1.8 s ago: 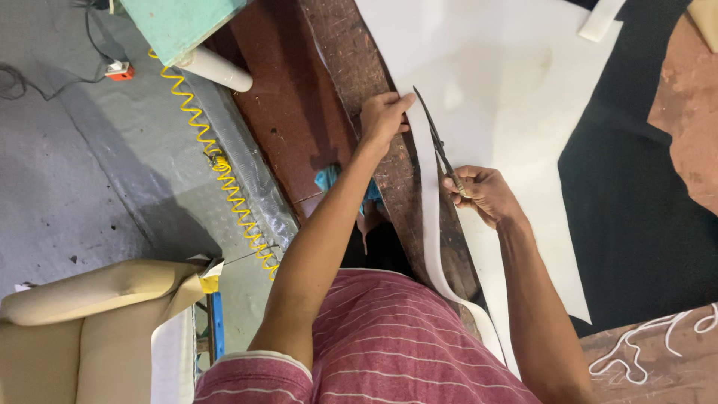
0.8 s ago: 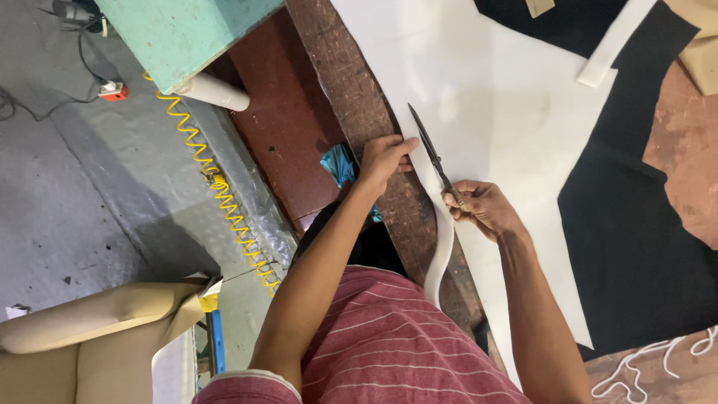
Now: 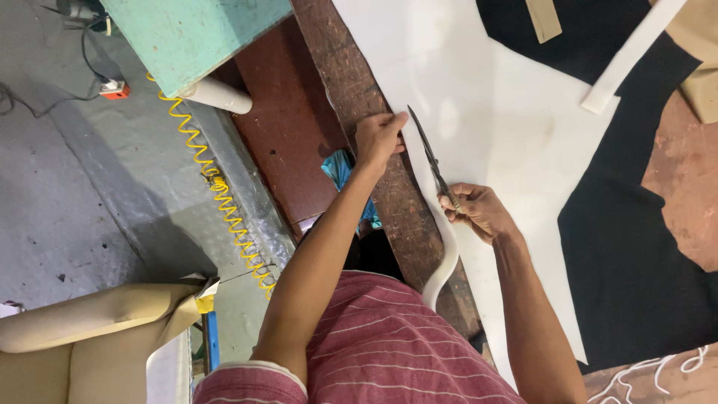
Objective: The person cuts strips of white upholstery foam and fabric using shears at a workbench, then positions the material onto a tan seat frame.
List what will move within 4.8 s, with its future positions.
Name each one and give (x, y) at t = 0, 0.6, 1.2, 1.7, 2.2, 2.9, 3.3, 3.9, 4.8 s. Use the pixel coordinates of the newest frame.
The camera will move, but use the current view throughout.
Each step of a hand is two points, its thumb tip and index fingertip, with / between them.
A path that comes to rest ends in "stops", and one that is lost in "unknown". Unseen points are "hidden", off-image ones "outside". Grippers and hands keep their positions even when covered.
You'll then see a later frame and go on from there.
large metal shears: (434, 165) (425, 141) (413, 115) (404, 92) (393, 69) (379, 42) (371, 24) outside outside
long white foam strip: (440, 275) (451, 259) (456, 249) (455, 240) (452, 232) (450, 220) (450, 216) (446, 210) (417, 191)
left hand: (405, 116)/(404, 121) (402, 117)/(401, 120) (400, 119)/(399, 123) (399, 119)/(400, 123) (398, 121)/(400, 126) (396, 120)/(398, 126) (397, 120)/(399, 126) (398, 123)/(399, 129) (393, 133)/(396, 135)
right hand: (441, 201)/(440, 198) (432, 178)/(432, 175) (423, 152)/(424, 151) (414, 128)/(417, 129) (403, 106)/(405, 108) (389, 79)/(394, 82) (380, 61)/(386, 65) (362, 32)/(371, 40) outside/(360, 7)

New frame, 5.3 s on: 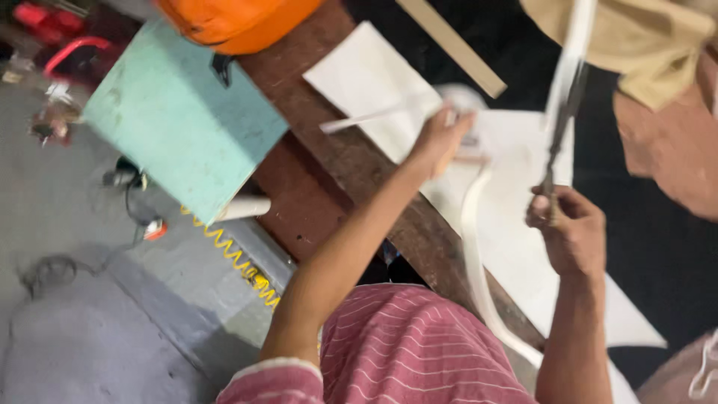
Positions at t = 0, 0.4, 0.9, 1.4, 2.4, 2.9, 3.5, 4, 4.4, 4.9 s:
large metal shears: (555, 151) (657, 283) (682, 348) (679, 392) outside outside outside outside outside outside
large white foam sheet: (510, 185) (510, 185) (510, 185) (510, 185) (510, 185) (510, 185) (510, 185) (510, 185) (510, 185) (586, 358)
long white foam strip: (471, 202) (480, 207) (489, 214) (471, 214) (477, 177) (477, 177) (477, 177) hidden hidden hidden
short black strap: hidden (533, 318) (533, 318) (533, 318) (493, 355) hidden hidden hidden hidden hidden
right hand: (532, 201)/(531, 194) (621, 310)/(620, 304) (655, 377)/(653, 370) outside outside outside outside outside outside outside

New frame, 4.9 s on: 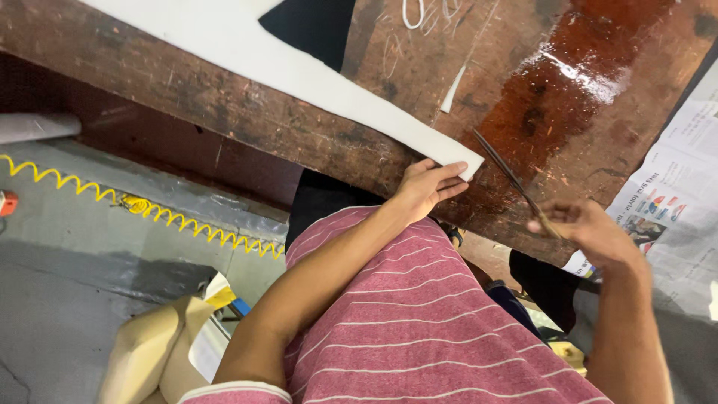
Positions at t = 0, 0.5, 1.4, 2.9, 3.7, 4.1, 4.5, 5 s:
large metal shears: (523, 193) (521, 198) (519, 191) (509, 172) (487, 159) (475, 151) (471, 149) (454, 142)
large white foam sheet: (230, 34) (288, 70) (289, 74) (284, 73) (282, 71) (284, 69) (278, 67) (255, 59)
left hand: (459, 166)/(459, 163) (464, 172)/(465, 171) (466, 172)/(468, 171) (435, 143)/(439, 143) (428, 140)/(434, 142) (427, 139)/(433, 140) (396, 124)/(402, 127) (396, 127)/(402, 130)
right hand: (532, 225)/(537, 214) (542, 235)/(545, 225) (547, 231)/(546, 220) (536, 206)/(537, 194) (518, 195)/(519, 186) (507, 188)/(507, 176) (503, 184)/(502, 175) (484, 175)/(485, 166)

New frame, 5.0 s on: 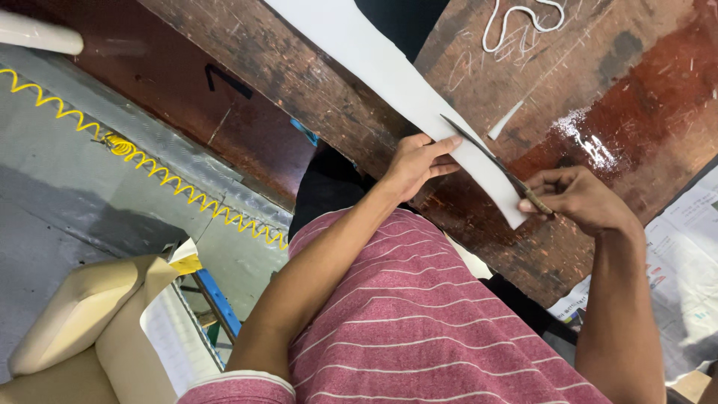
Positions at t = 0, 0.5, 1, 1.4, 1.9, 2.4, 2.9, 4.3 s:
large metal shears: (501, 168) (492, 158) (476, 145) (470, 133) (461, 126) (450, 118) (440, 105) (420, 90)
large white foam sheet: (337, 34) (331, 22) (326, 11) (327, 11) (321, 5) outside outside outside
left hand: (454, 140)/(456, 145) (436, 120)/(442, 124) (426, 113)/(431, 117) (419, 105)/(427, 107) (399, 81)/(406, 86) (401, 89)/(408, 93) (384, 74)/(393, 80) (348, 45)/(359, 56)
right hand: (524, 207)/(524, 199) (514, 198)/(514, 191) (503, 188)/(502, 178) (495, 174)/(495, 167) (491, 171)/(492, 163) (475, 159)/(478, 154) (466, 149)/(469, 143) (447, 132)/(449, 126)

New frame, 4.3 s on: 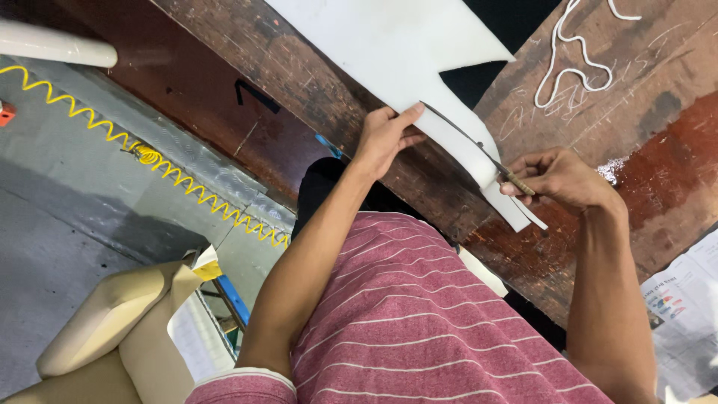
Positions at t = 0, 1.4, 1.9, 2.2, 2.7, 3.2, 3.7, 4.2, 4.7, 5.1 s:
large metal shears: (481, 148) (446, 130) (432, 122) (424, 117) (413, 110) (412, 114) (396, 105) (394, 105) (386, 101) (374, 91)
large white foam sheet: (387, 39) (359, 15) (357, 12) (361, 14) (362, 12) (364, 18) (360, 14) (363, 15) (361, 17) (359, 9)
left hand: (419, 108)/(425, 115) (408, 111)/(413, 114) (408, 118)/(415, 120) (409, 121)/(414, 125) (407, 123)/(410, 127) (404, 128)/(408, 130) (402, 129)/(406, 130) (356, 87)/(359, 87) (356, 89)/(361, 90) (359, 93)/(365, 94)
right hand: (507, 190)/(506, 181) (472, 174)/(475, 165) (461, 164)/(463, 157) (454, 158)/(455, 149) (441, 151)/(442, 142) (438, 154)/(442, 147) (418, 143)/(426, 138) (416, 143)/(423, 137) (410, 139)/(417, 133) (398, 129)/(405, 123)

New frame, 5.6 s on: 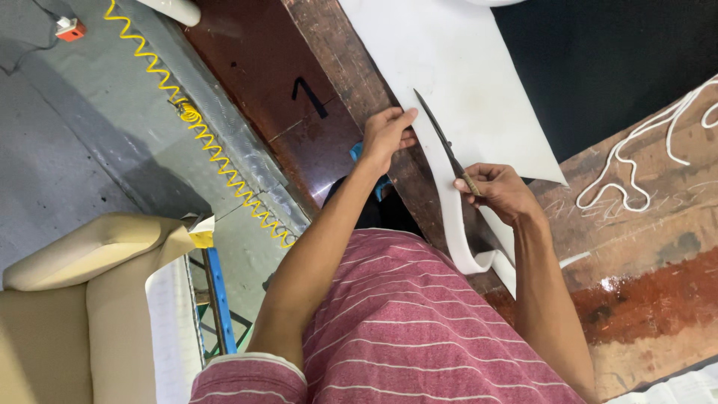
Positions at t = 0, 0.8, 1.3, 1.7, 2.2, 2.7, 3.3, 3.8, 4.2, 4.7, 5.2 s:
large metal shears: (448, 147) (428, 118) (420, 102) (413, 90) (400, 68) (384, 40) (372, 17) (373, 22) (368, 10) outside outside
large white foam sheet: (460, 73) (453, 55) (444, 35) (434, 20) (427, 11) outside outside outside outside outside outside
left hand: (413, 111)/(414, 114) (411, 117)/(413, 121) (411, 117)/(414, 121) (409, 118)/(413, 122) (409, 119)/(413, 125) (408, 119)/(412, 125) (399, 103)/(397, 115) outside/(348, 4) outside/(345, 1) stops
right hand: (455, 186)/(460, 183) (438, 155)/(444, 154) (429, 139)/(435, 138) (423, 126)/(428, 125) (412, 105)/(418, 105) (397, 78)/(403, 79) (384, 53)/(391, 58) (383, 54)/(390, 61) (378, 49)/(385, 53) (371, 30)/(376, 33) (358, 8)/(365, 11)

